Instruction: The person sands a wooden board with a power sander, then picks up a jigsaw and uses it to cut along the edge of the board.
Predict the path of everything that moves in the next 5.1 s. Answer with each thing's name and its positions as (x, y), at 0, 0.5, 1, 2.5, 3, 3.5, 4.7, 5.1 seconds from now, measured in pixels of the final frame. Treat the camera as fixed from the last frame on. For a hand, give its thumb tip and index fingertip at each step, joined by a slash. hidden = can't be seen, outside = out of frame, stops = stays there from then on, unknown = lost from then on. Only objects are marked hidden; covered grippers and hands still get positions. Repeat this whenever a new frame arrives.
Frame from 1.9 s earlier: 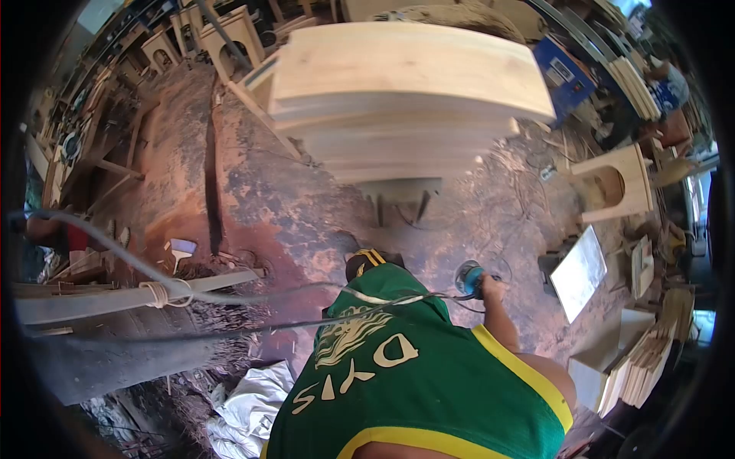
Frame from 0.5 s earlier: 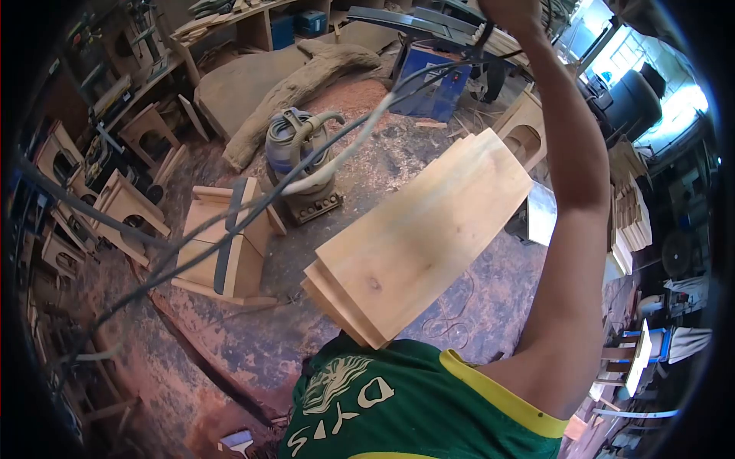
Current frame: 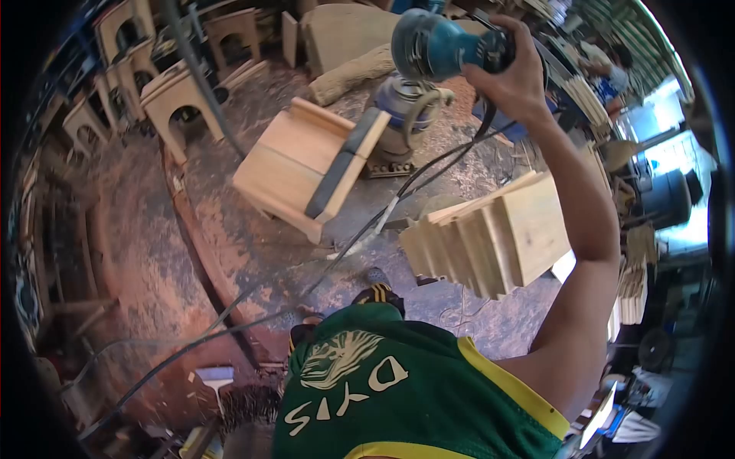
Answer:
teal orbital power sander: hidden (130, 190) (176, 177) (74, 94) hidden hidden (43, 141) (42, 143)
bunch of white sanding discs: hidden hidden (101, 239) (77, 98) (89, 114) (57, 196) (30, 178) (30, 178)

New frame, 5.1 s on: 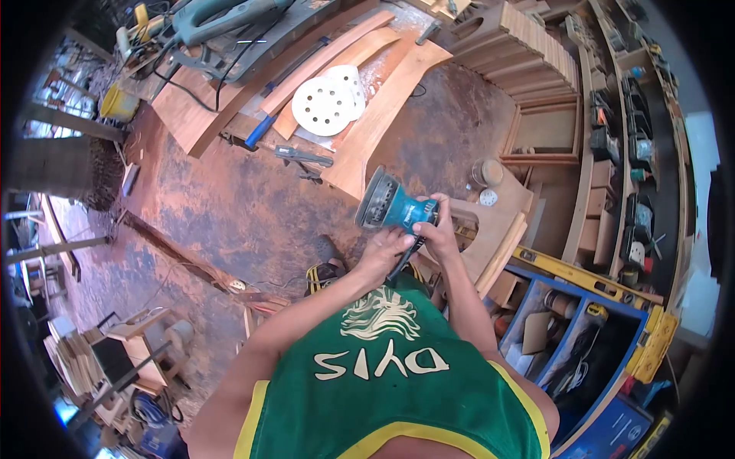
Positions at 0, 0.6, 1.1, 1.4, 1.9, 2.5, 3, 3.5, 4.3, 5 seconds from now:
teal orbital power sander: (393, 207) (419, 199) (397, 200) (391, 202) (389, 206) stops
left hand: (407, 232)/(410, 222) (436, 208)/(431, 204) (419, 248)/(411, 232) (334, 144)/(319, 140) (337, 141)/(322, 163) stops
right hand: (418, 225)/(429, 197) (440, 212)/(450, 181) (415, 203)/(422, 177) (415, 205)/(415, 180) (415, 209)/(415, 183) stops

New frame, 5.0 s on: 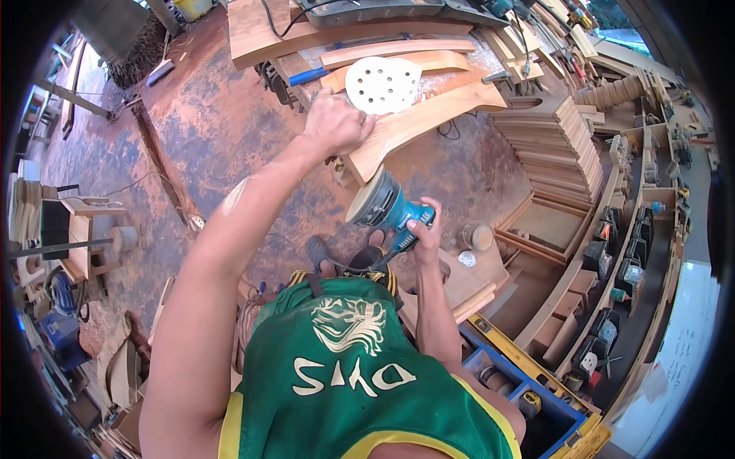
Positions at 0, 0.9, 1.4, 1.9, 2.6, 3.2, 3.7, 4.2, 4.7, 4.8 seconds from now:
teal orbital power sander: (387, 207) (383, 213) (385, 207) (382, 211) (386, 207) (386, 207) (385, 207) (392, 197) (421, 174) (421, 172)
right hand: (411, 222)/(423, 198) (407, 231)/(419, 205) (409, 225)/(423, 201) (406, 228)/(418, 203) (409, 224)/(421, 200) (409, 223)/(422, 199) (407, 224)/(420, 200) (411, 217)/(423, 194) (431, 196)/(454, 183) (428, 194)/(452, 183)

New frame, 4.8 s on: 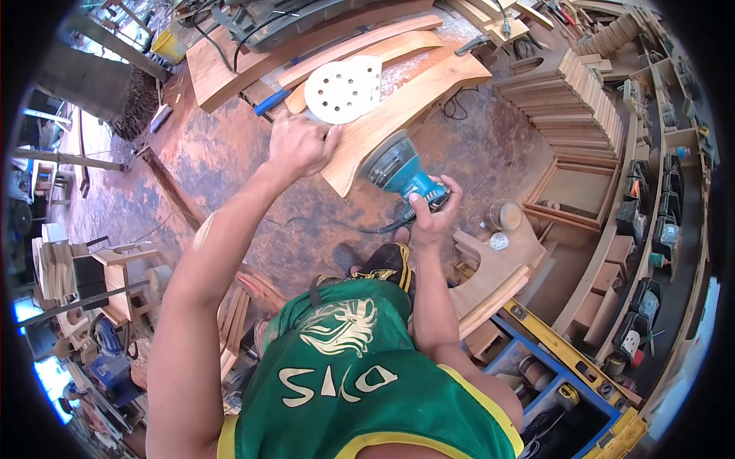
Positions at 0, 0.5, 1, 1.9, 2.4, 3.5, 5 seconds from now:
teal orbital power sander: (403, 172) (406, 165) (415, 164) (415, 164) (434, 153) (410, 164) (421, 157)
right hand: (414, 194)/(442, 176) (417, 190)/(442, 172) (420, 187)/(447, 173) (422, 185)/(450, 172) (432, 177)/(459, 169) (418, 184)/(443, 169) (430, 176)/(456, 165)

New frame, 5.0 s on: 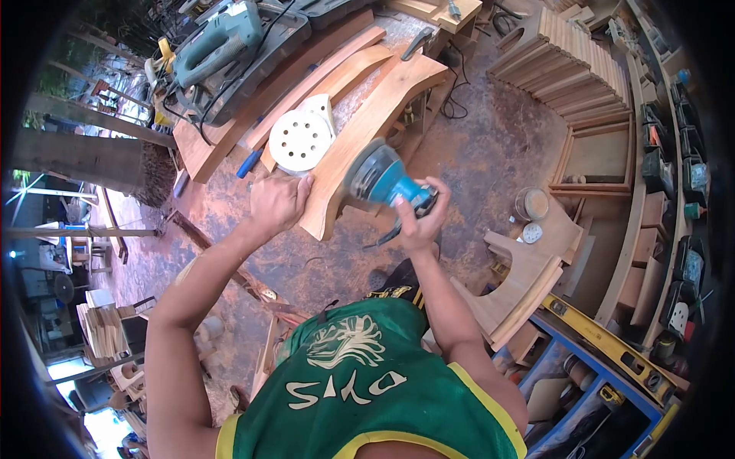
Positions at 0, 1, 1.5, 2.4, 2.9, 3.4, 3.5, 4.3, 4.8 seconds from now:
teal orbital power sander: (387, 181) (383, 184) (378, 193) (384, 185) (378, 191) (373, 193) (372, 193) (367, 204) (367, 210)
left hand: (311, 179)/(298, 196) (308, 180)/(302, 191) (310, 178)/(296, 198) (396, 191)/(398, 201) (385, 192)/(388, 193) (380, 197)/(382, 192) (380, 200)/(383, 193) (376, 212)/(378, 201) (378, 216)/(383, 211)
right hand: (400, 199)/(427, 178) (398, 201)/(424, 182) (394, 205)/(422, 187) (410, 197)/(417, 182) (401, 211)/(405, 191) (397, 215)/(401, 191) (396, 216)/(398, 190) (389, 228)/(390, 197) (391, 233)/(391, 201)

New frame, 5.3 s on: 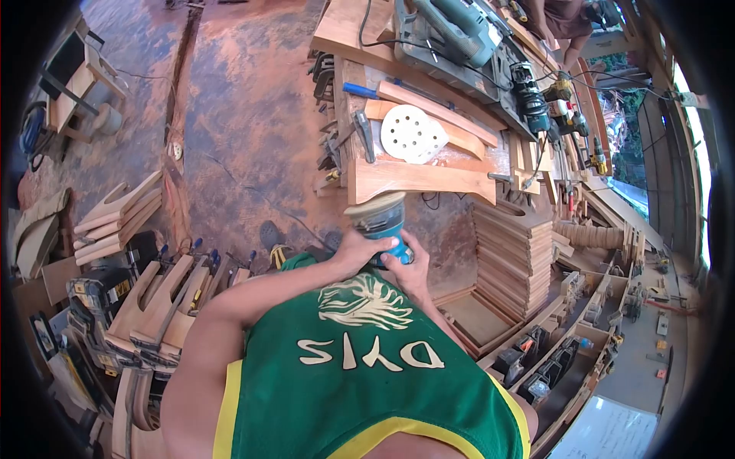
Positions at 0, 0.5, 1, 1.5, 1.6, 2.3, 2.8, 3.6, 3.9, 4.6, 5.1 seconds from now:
teal orbital power sander: (380, 224) (360, 229) (362, 227) stops
left hand: (394, 242)/(390, 225) (375, 246)/(370, 226) (378, 243)/(372, 220) (369, 235)/(367, 216) stops
right hand: (383, 256)/(396, 230) (367, 263)/(375, 236) (369, 262)/(376, 232) (371, 262)/(377, 232) (369, 263)/(375, 232) (369, 264)/(377, 232) (375, 262)/(381, 231) (373, 262)/(379, 232) (373, 262)/(380, 231) (371, 261)/(373, 233) (356, 250)/(380, 213)

